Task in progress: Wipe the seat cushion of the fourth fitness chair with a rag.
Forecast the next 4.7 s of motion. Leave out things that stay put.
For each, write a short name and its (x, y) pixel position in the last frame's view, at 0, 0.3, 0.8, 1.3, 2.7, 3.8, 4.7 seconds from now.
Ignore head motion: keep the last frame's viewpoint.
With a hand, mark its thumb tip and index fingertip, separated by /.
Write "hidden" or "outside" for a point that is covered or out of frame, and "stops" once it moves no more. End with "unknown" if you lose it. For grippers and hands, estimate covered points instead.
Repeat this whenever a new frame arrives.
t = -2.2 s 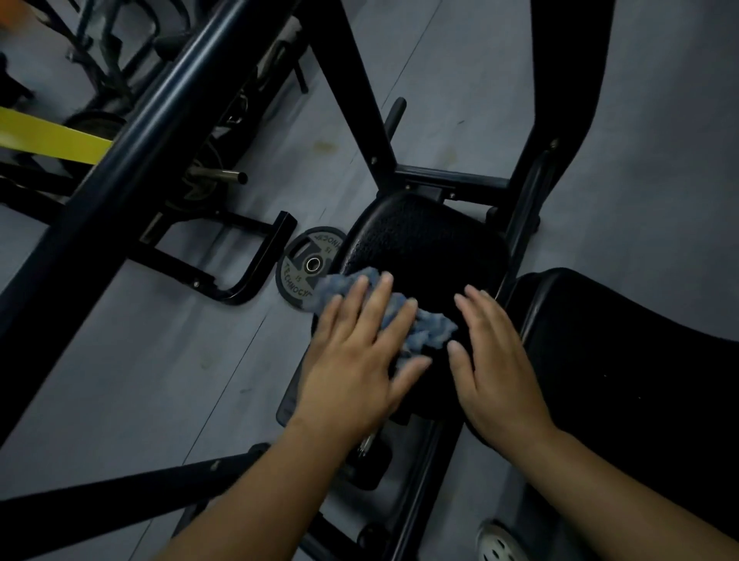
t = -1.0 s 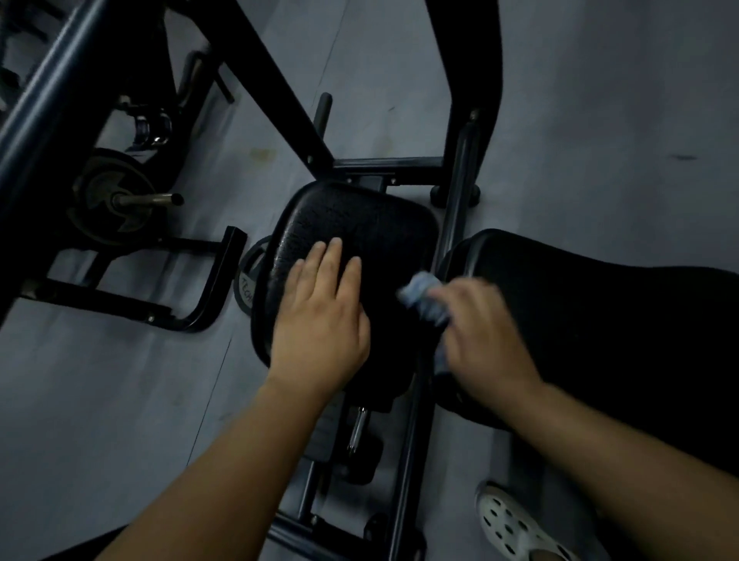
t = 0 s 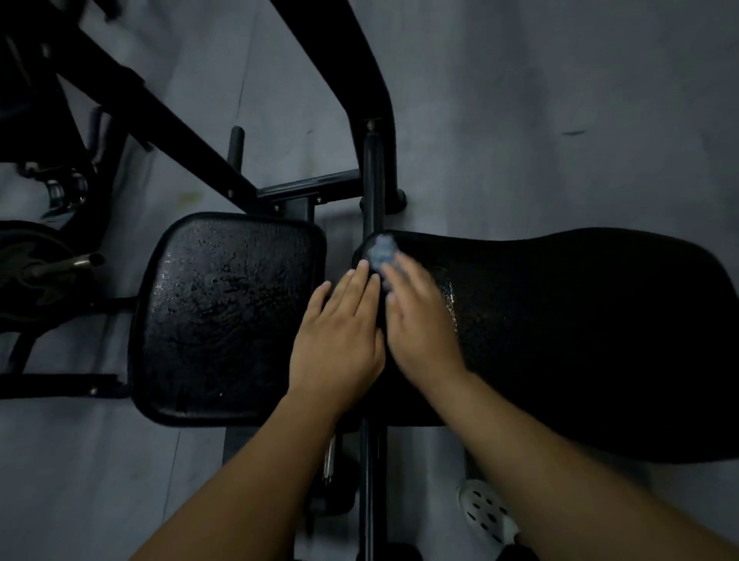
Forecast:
blue rag: (383, 254) (438, 245) (414, 309) (485, 283) (553, 359) (558, 376) (597, 283)
left hand: (372, 323)/(369, 279) (375, 323)/(371, 277) (400, 337)/(394, 271) (398, 328)/(392, 282) (500, 352)/(466, 284) (531, 343)/(516, 285) (586, 364)/(577, 315)
right hand: (397, 295)/(388, 266) (439, 282)/(439, 250) (426, 344)/(404, 308) (479, 296)/(469, 279) (568, 366)/(543, 346) (577, 386)/(555, 362) (608, 295)/(592, 267)

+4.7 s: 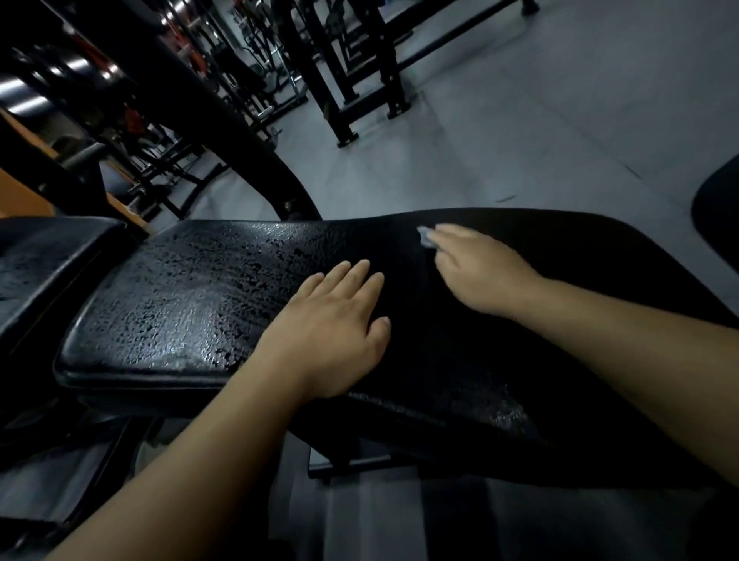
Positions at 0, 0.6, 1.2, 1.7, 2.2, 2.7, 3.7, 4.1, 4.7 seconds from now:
blue rag: (428, 238) (395, 280) (469, 266) (422, 257) (474, 255) (512, 257) (594, 304) (571, 282) (500, 224)
left hand: (391, 308)/(384, 259) (392, 314)/(384, 259) (415, 311)/(393, 265) (426, 303)/(404, 260) (460, 302)/(439, 259) (475, 318)/(465, 274) (531, 333)/(509, 283) (548, 325)/(506, 281) (542, 266)/(504, 233)
right hand: (440, 245)/(419, 224) (427, 302)/(393, 269) (474, 289)/(460, 259) (429, 270)/(416, 230) (487, 277)/(462, 255) (521, 281)/(508, 260) (620, 343)/(577, 303) (604, 304)/(560, 272) (524, 248)/(496, 222)

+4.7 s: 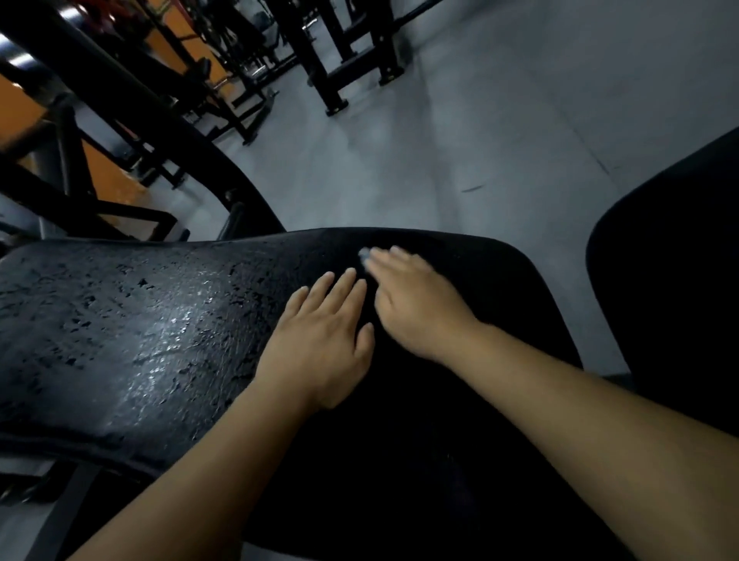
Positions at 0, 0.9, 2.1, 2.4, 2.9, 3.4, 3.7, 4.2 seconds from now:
blue rag: (366, 257) (441, 338) (462, 298) (468, 297) (499, 401) (554, 339) (574, 314) (603, 278)
left hand: (371, 320)/(366, 269) (408, 332)/(394, 278) (448, 339)/(435, 281) (451, 336)/(437, 279) (451, 336)/(436, 282) (510, 342)/(489, 289) (624, 317)/(595, 282) (650, 339)/(616, 298)
right hand: (385, 286)/(368, 252) (473, 387)/(442, 335) (488, 334)/(462, 292) (482, 338)/(467, 291) (538, 457)/(494, 394) (572, 359)/(547, 324) (648, 283)/(633, 243) (618, 302)/(607, 281)

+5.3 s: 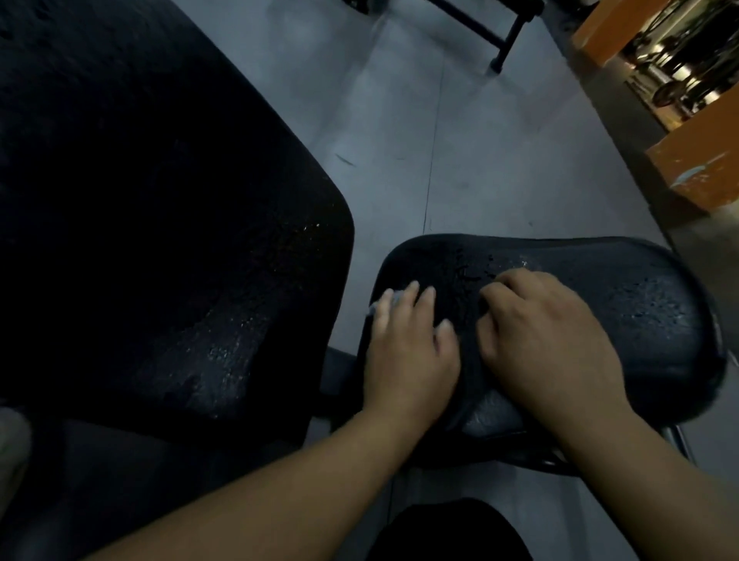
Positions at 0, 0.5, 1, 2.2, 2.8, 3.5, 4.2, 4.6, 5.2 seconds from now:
blue rag: (386, 302) (419, 274) (460, 263) (520, 323) (549, 264) (682, 308) (695, 375) (549, 328) (484, 305)
left hand: (442, 320)/(428, 286) (472, 306)/(470, 264) (524, 315)/(516, 263) (540, 375)/(522, 259) (513, 314)/(510, 253) (653, 307)/(652, 255) (646, 314)/(647, 262) (520, 320)/(532, 281) (429, 299)/(431, 265)
right hand: (497, 317)/(499, 314) (515, 317)/(512, 311) (577, 280)/(583, 254) (527, 333)/(538, 323) (516, 299)/(548, 273) (694, 312)/(695, 277) (625, 395)/(687, 360) (524, 395)/(523, 348) (501, 252)/(524, 247)

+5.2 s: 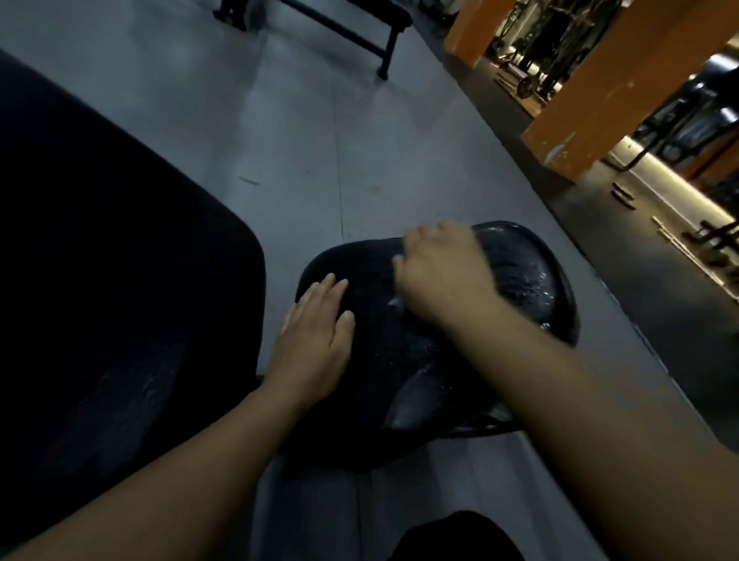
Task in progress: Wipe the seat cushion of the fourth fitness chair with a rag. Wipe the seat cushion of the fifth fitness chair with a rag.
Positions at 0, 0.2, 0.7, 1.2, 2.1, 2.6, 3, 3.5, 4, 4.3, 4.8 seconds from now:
blue rag: (396, 303) (387, 389) (377, 369) (341, 363) (216, 343) (228, 328) (213, 336) (215, 284) hidden hidden hidden
left hand: (346, 309)/(343, 276) (329, 311)/(322, 278) (324, 317)/(316, 282) (322, 293)/(325, 239) (161, 181)/(209, 123) (116, 303)/(149, 253) (104, 294)/(131, 264) (125, 226)/(151, 177) unknown
right hand: (400, 253)/(420, 244) (381, 349)/(376, 318) (377, 331)/(369, 298) (355, 266)/(354, 254) (263, 306)/(268, 272) (217, 306)/(280, 306) (199, 369)/(240, 317) (207, 308)/(248, 260) unknown

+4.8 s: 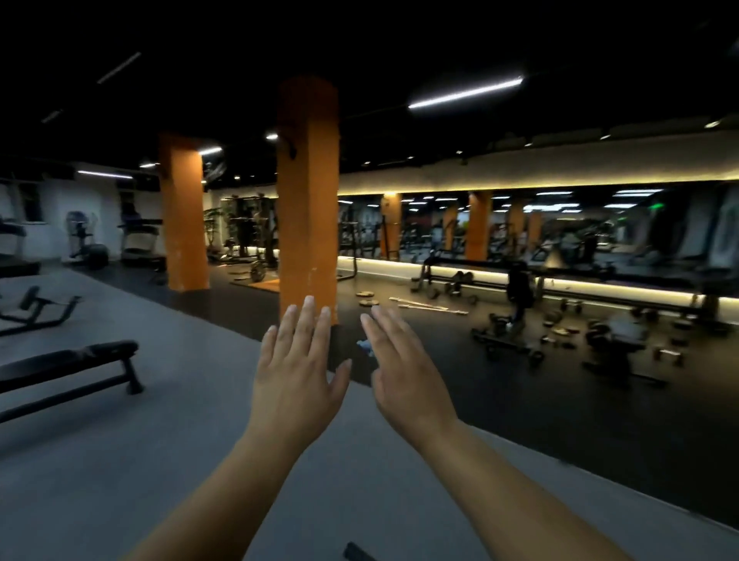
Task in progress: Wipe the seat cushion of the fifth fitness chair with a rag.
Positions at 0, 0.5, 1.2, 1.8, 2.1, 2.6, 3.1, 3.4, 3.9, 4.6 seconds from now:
blue rag: (366, 346) (689, 373) outside outside outside hidden hidden hidden hidden hidden
left hand: (345, 358)/(320, 309) (641, 321)/(610, 273) outside outside unknown
right hand: (378, 365)/(367, 313) (689, 334)/(675, 282) outside outside unknown

